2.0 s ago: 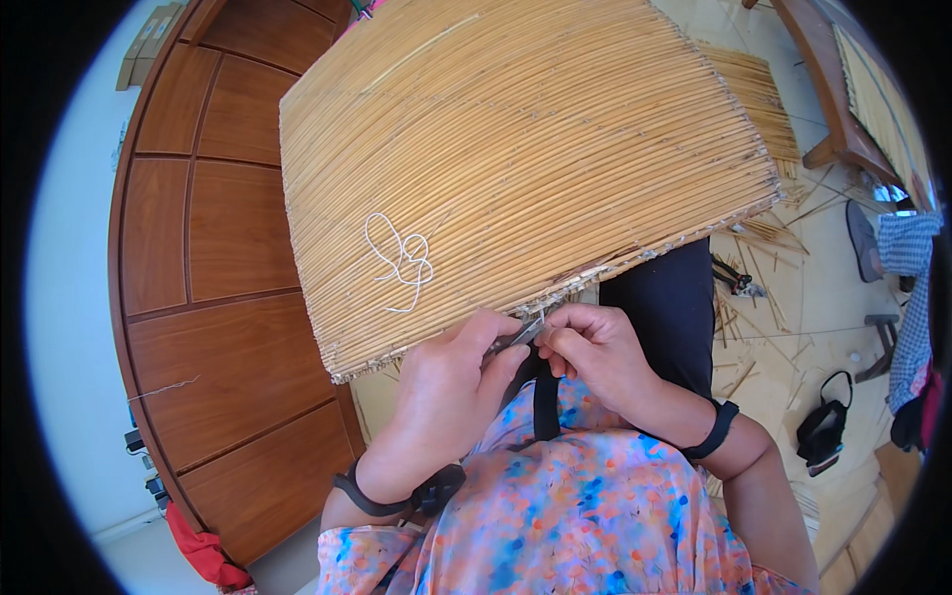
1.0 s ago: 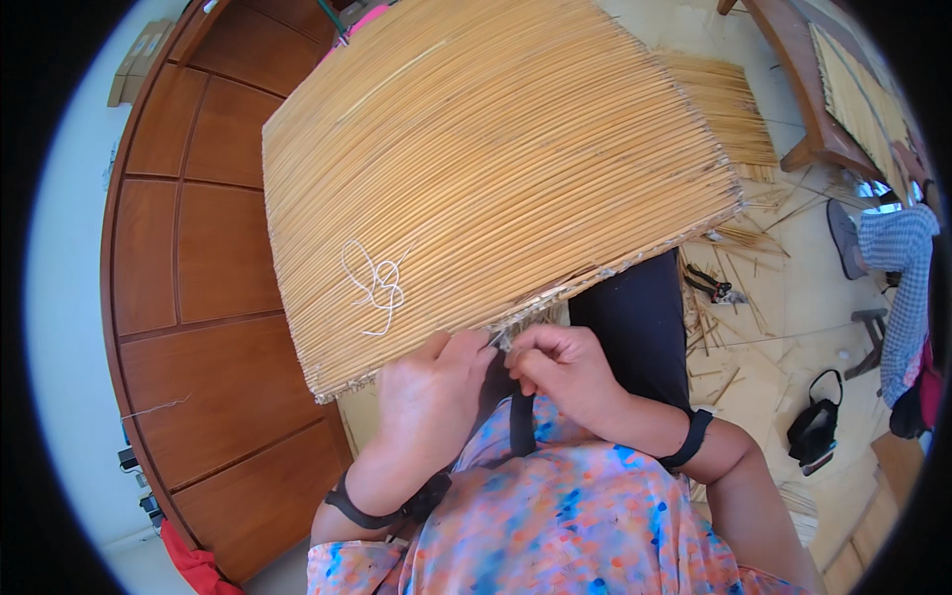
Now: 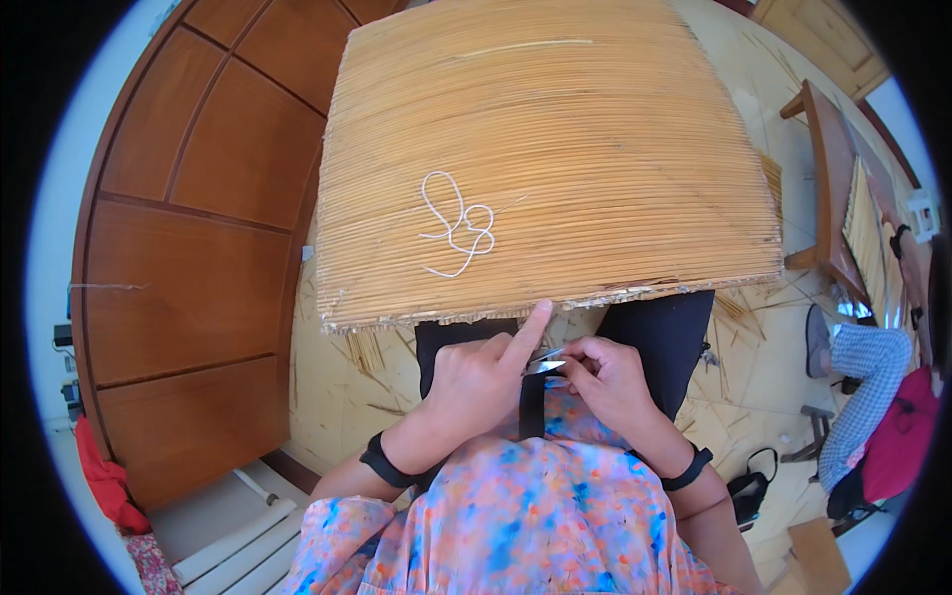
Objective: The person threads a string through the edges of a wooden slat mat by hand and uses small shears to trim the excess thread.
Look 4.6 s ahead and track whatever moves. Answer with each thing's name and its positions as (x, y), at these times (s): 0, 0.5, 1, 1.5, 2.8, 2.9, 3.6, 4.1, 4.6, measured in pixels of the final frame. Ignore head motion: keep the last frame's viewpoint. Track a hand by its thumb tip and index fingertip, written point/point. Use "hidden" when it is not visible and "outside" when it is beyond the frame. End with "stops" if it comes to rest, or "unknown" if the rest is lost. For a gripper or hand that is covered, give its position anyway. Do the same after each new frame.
small metal shears: (538, 364) (536, 362) (531, 369) (528, 382) (539, 376) (540, 376) (530, 361) (536, 348) (548, 346)
left hand: (507, 363)/(540, 303) (510, 360)/(541, 302) (500, 364)/(533, 309) (506, 371)/(542, 326) unknown
right hand: (562, 367)/(565, 362) (589, 330)/(586, 316) (601, 308)/(594, 321) (591, 326)/(581, 343) (607, 320)/(595, 344) (606, 322)/(596, 339) (598, 322)/(591, 345) stops

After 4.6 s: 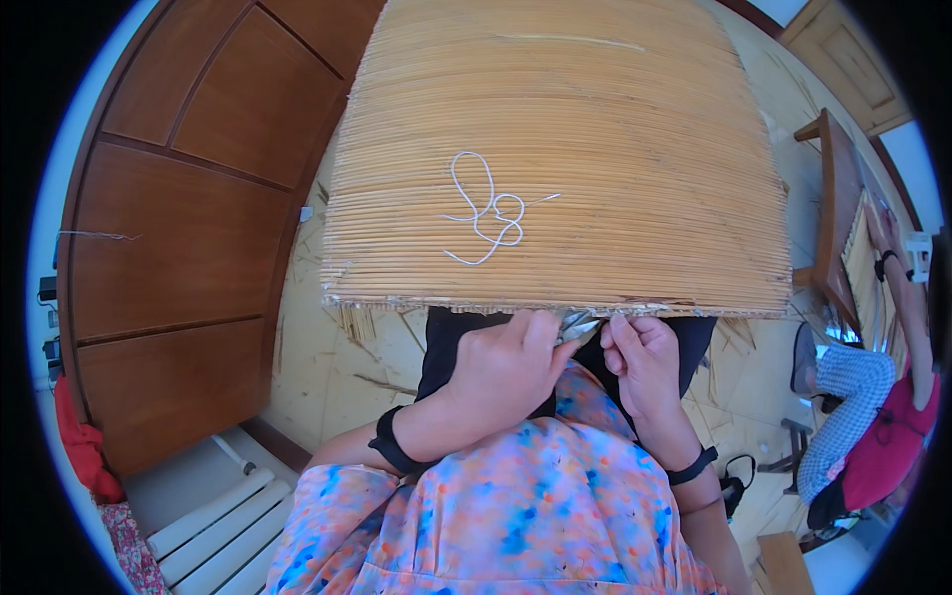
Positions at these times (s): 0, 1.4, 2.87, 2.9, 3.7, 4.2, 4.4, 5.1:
left hand: (569, 346)/(547, 336) (566, 340)/(551, 328) (569, 336)/(551, 331) (571, 338)/(552, 333) (554, 348)/(541, 336) (565, 351)/(556, 333) (552, 343)/(542, 325) (543, 336)/(540, 325)
right hand: (617, 317)/(610, 334) (608, 314)/(599, 337) (600, 319)/(583, 338) (601, 319)/(585, 341) (608, 315)/(586, 326) (610, 317)/(591, 338) (607, 321)/(589, 328) (593, 321)/(585, 342)

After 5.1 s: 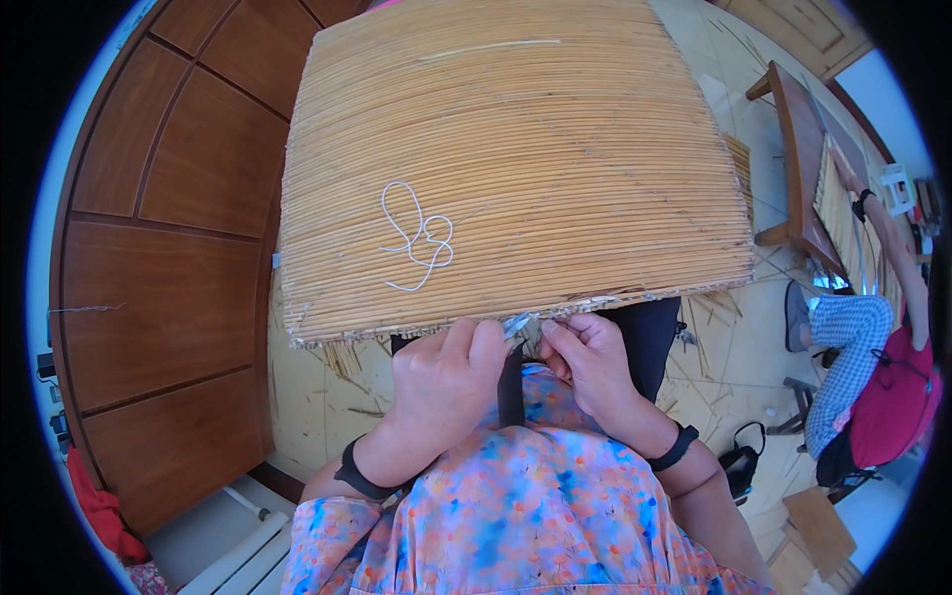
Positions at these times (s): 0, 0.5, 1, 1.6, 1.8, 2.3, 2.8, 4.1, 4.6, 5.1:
small metal shears: (513, 327) (511, 332) (499, 359) (504, 349) (541, 348) (515, 339) (539, 324) (547, 327) (548, 323) (542, 329)
left hand: (497, 348)/(488, 338) (493, 349)/(485, 340) (488, 369)/(473, 357) (490, 354)/(489, 326) (512, 340)/(522, 319) (515, 355)/(505, 335) (526, 340)/(517, 331) (524, 334)/(527, 325) (530, 340)/(524, 324) (529, 346)/(519, 329)
right hand: (545, 324)/(542, 347) (547, 324)/(543, 347) (544, 335)/(532, 341) (547, 322)/(544, 343) (551, 325)/(542, 337) (569, 314)/(562, 344) (580, 308)/(567, 343) (589, 308)/(573, 345) (588, 309)/(573, 347) (592, 309)/(582, 339)

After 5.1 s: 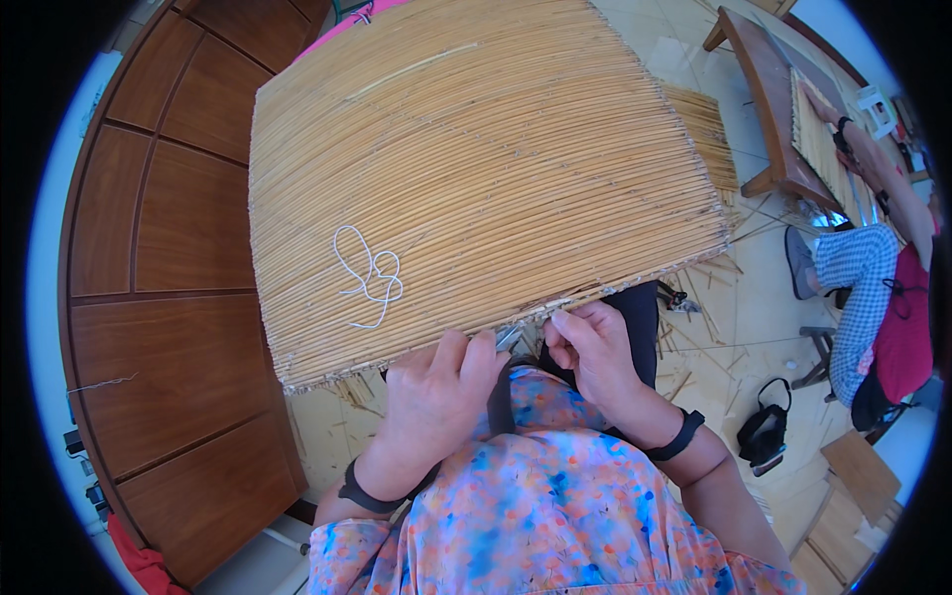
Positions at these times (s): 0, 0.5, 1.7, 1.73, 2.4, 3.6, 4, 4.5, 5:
left hand: (497, 357)/(481, 344) (502, 361)/(481, 350) (512, 352)/(490, 347) (513, 352)/(492, 346) (511, 352)/(491, 348) (516, 349)/(492, 355) (508, 351)/(486, 352) stops

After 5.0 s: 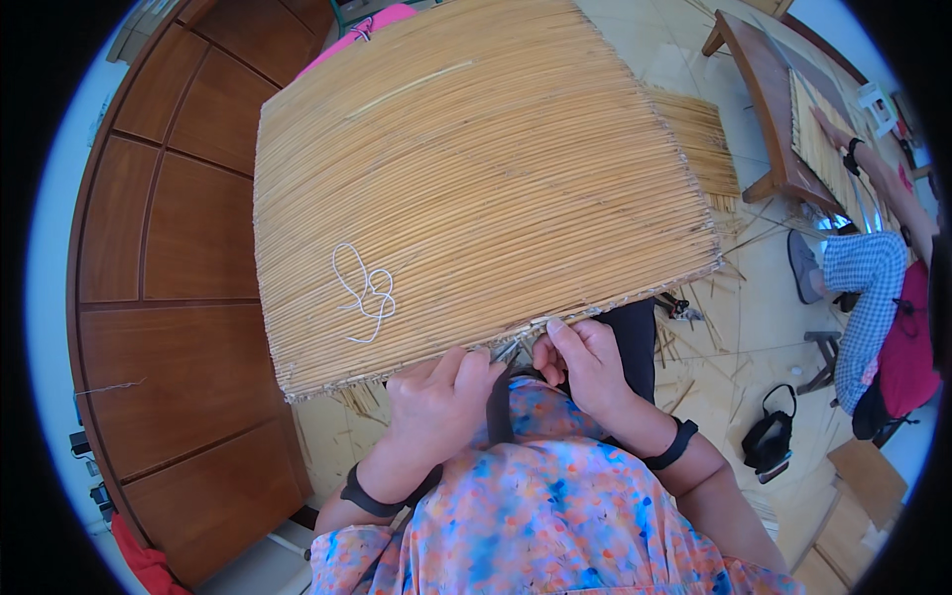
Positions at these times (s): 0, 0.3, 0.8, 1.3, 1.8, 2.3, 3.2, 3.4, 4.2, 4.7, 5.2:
small metal shears: (504, 354) (498, 366) (512, 346) (521, 352) (519, 342) (525, 334) (521, 342) (527, 333) (538, 331) (537, 329) (513, 353)
left hand: (495, 367)/(477, 363) (487, 381)/(470, 372) (508, 364)/(484, 366) (513, 365)/(488, 376) (514, 359)/(489, 366) (517, 351)/(499, 352) (512, 359)/(496, 353) (517, 355)/(495, 355) (533, 349)/(509, 351) (530, 348)/(509, 354) (511, 368)/(490, 359)
right hand: (551, 320)/(539, 364) (560, 311)/(546, 352) (559, 314)/(547, 355) (557, 314)/(545, 355) (579, 303)/(552, 349) (577, 307)/(547, 352) (575, 305)/(549, 350) (580, 304)/(558, 338) stops

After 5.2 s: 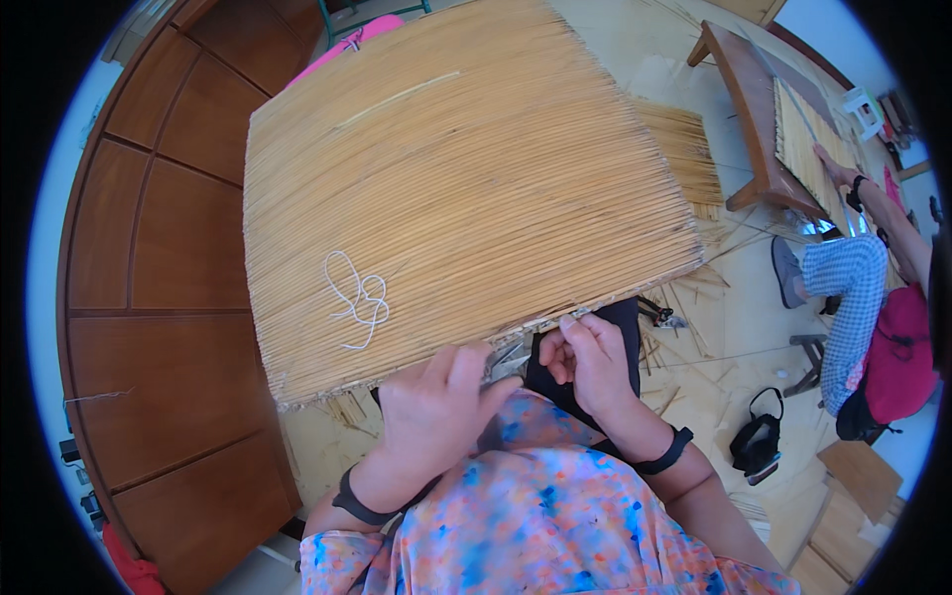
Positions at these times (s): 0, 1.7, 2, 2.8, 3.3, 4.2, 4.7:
small metal shears: (501, 361) (476, 407) stops
left hand: (499, 376)/(479, 367) (458, 400)/(464, 385) stops
right hand: (564, 318)/(551, 344) (503, 386)/(506, 382) (506, 354)/(500, 347) (511, 348)/(507, 353) stops

